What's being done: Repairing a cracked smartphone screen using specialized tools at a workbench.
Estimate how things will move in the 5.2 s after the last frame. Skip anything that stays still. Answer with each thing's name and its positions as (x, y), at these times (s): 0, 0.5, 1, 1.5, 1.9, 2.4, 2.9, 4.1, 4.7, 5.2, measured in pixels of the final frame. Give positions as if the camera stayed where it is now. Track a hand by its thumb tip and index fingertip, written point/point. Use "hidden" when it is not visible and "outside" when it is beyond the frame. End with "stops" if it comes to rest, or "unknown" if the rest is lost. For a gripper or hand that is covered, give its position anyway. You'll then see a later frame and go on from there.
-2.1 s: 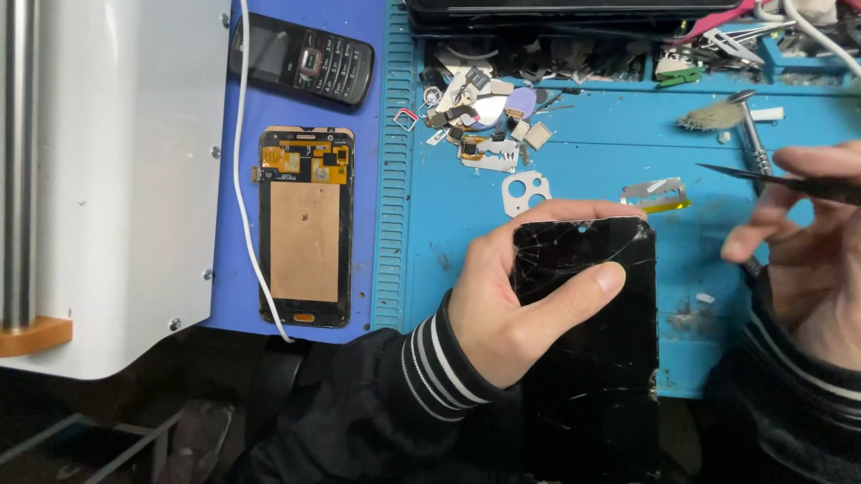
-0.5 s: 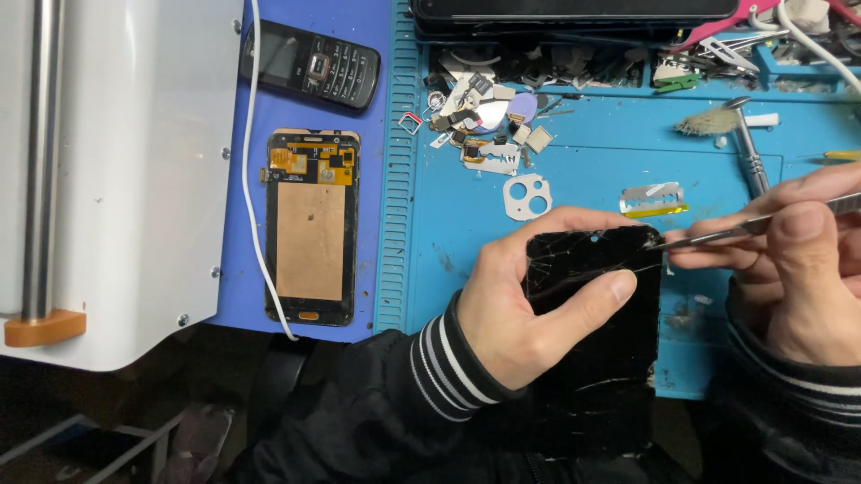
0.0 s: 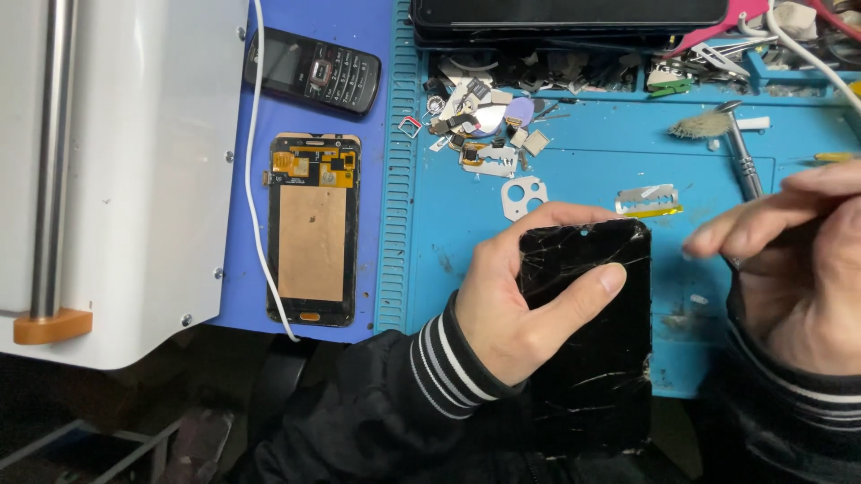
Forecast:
cracked black smartphone screen: (587, 339) (599, 336) (601, 318) (592, 315) (596, 321) (600, 329) (602, 334) (585, 355) (632, 331) (630, 334)
metal scalpel: (762, 228) (749, 237) (723, 240) (737, 233) (746, 234) outside (788, 231) (705, 229) (769, 201) (771, 204)
left hand: (610, 282)/(619, 229) (629, 298)/(639, 236) (636, 309)/(644, 251) (595, 253)/(589, 197) (599, 257)/(595, 200) (614, 268)/(617, 224) (619, 275)/(618, 245) (620, 297)/(621, 242) (590, 266)/(601, 249) (589, 267)/(601, 250)
right hand: outside/(810, 171) (669, 265)/(665, 230) (659, 252)/(656, 263) (661, 240)/(658, 231) (664, 247)/(659, 217) outside/(753, 192) (783, 212)/(673, 197) (658, 249)/(642, 251) (728, 210)/(706, 227) (728, 215)/(705, 232)

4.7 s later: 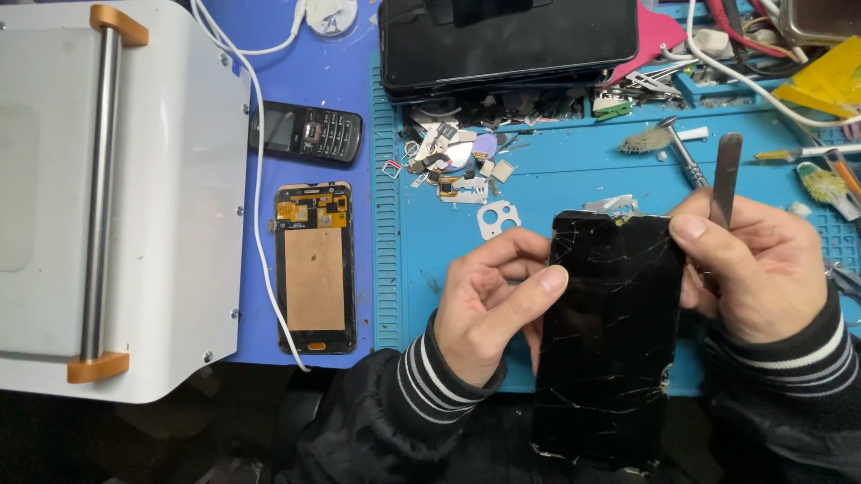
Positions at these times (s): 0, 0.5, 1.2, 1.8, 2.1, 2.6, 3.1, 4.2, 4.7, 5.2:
cracked black smartphone screen: (608, 339) (606, 341) (605, 339) (602, 338) (601, 334) (629, 237) (495, 270) (499, 269) (510, 274) (513, 278)
metal scalpel: (720, 208) (720, 211) (720, 211) (721, 209) (727, 210) hidden hidden (786, 213) (807, 199) (785, 201)
left hand: (552, 279)/(564, 263) (552, 280)/(563, 265) (551, 280)/(561, 265) (551, 277)/(557, 260) (554, 277)/(560, 262) (602, 347)/(586, 255) (541, 315)/(548, 243) (563, 325)/(571, 305) (570, 347)/(581, 309) (572, 325)/(580, 293)
right hand: (685, 220)/(670, 237) (684, 224)/(669, 241) (683, 221)/(672, 243) (683, 220)/(672, 242) (690, 218)/(678, 240) (797, 185)/(733, 248) (609, 326)/(603, 320) outside/(750, 148) (765, 205)/(750, 196) (713, 215)/(720, 203)

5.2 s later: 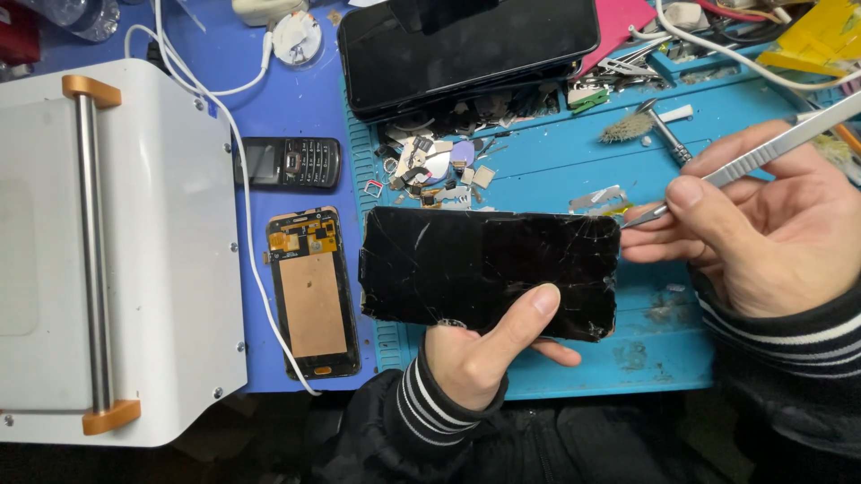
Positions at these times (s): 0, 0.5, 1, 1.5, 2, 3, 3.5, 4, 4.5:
cracked black smartphone screen: (490, 272) (487, 271) (490, 267) (490, 267) (485, 265) (484, 265) (482, 265) (464, 255) (423, 242)
metal scalpel: (751, 161) (758, 153) (751, 154) (744, 158) (743, 142) (779, 188) (728, 298) (764, 304) (686, 257)
left hand: (550, 311)/(557, 278) (547, 305)/(555, 277) (540, 304)/(555, 281) (543, 299)/(554, 252) (547, 292)/(556, 274) (550, 282)/(558, 258) (555, 282)/(556, 252) (528, 267)/(542, 238) (484, 250)/(501, 231)
right hand: (682, 185)/(689, 171) (684, 182)/(692, 165) (677, 186)/(680, 175) (671, 191)/(674, 185) (651, 201)/(654, 187) (639, 224)/(655, 187) (604, 239)/(600, 209) (610, 241)/(623, 219) (583, 242)/(595, 232)

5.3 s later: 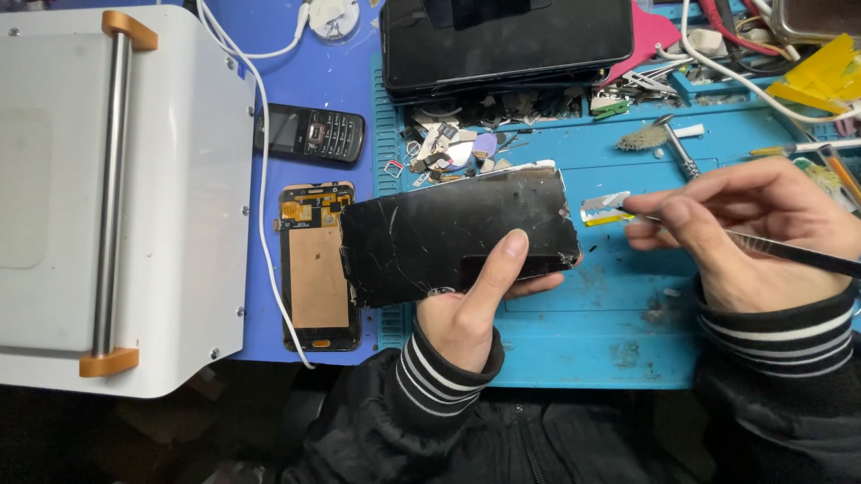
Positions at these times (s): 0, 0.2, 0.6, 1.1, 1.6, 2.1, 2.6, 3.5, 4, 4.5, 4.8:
cracked black smartphone screen: (460, 235) (460, 236) (466, 241) (470, 250) (472, 244) (471, 242) (469, 238) (476, 248) (475, 248) (498, 258) (516, 263)
metal scalpel: (760, 246) (755, 257) (716, 286) (679, 320) (666, 321) (784, 292) (819, 244) (792, 254) (736, 256) (776, 188) (790, 166)
razor blade with yellow tape: (607, 210) (607, 210) (601, 218) (597, 234) (599, 247) (622, 229) stops
left hand: (521, 249)/(534, 225) (520, 246)/(545, 232) (524, 251)/(546, 237) (525, 259)/(539, 241) (526, 254)/(543, 236) (531, 250)/(551, 234) (533, 254)/(544, 228) (534, 263)/(555, 251) (535, 260)/(547, 239) (566, 293)/(554, 205) (576, 302)/(576, 246)
right hand: (672, 202)/(697, 194) (633, 220)/(656, 204) (608, 237)/(616, 218) (612, 261)/(598, 236) (610, 269)/(589, 248) (700, 210)/(704, 184) (740, 218)/(767, 183) (707, 242)/(741, 209) (649, 245)/(661, 221) (762, 167)/(757, 159) (740, 183)/(780, 129)

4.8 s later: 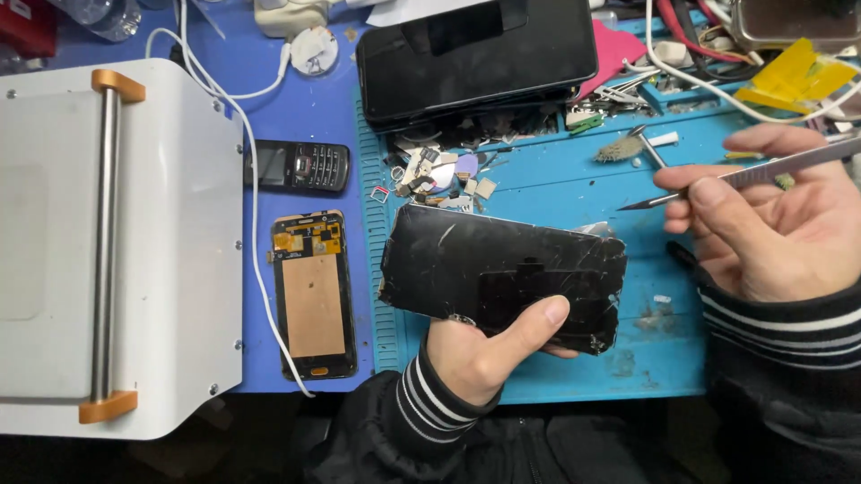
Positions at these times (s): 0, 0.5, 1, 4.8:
cracked black smartphone screen: (502, 278) (506, 280) (521, 271) (536, 253)
left hand: (559, 313)/(558, 259) (559, 317)/(563, 272) (553, 307)/(532, 247) (568, 309)/(519, 213)
right hand: (709, 190)/(741, 138) (702, 187)/(690, 175) (714, 193)/(688, 184) unknown

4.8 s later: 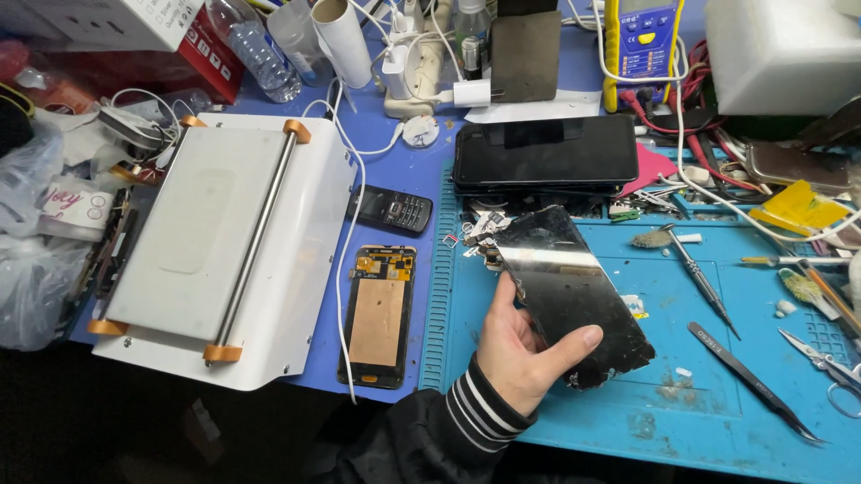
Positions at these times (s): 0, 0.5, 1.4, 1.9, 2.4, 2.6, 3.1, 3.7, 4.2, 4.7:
metal scalpel: hidden hidden hidden (734, 299) (731, 307) (730, 311) (733, 315) stops

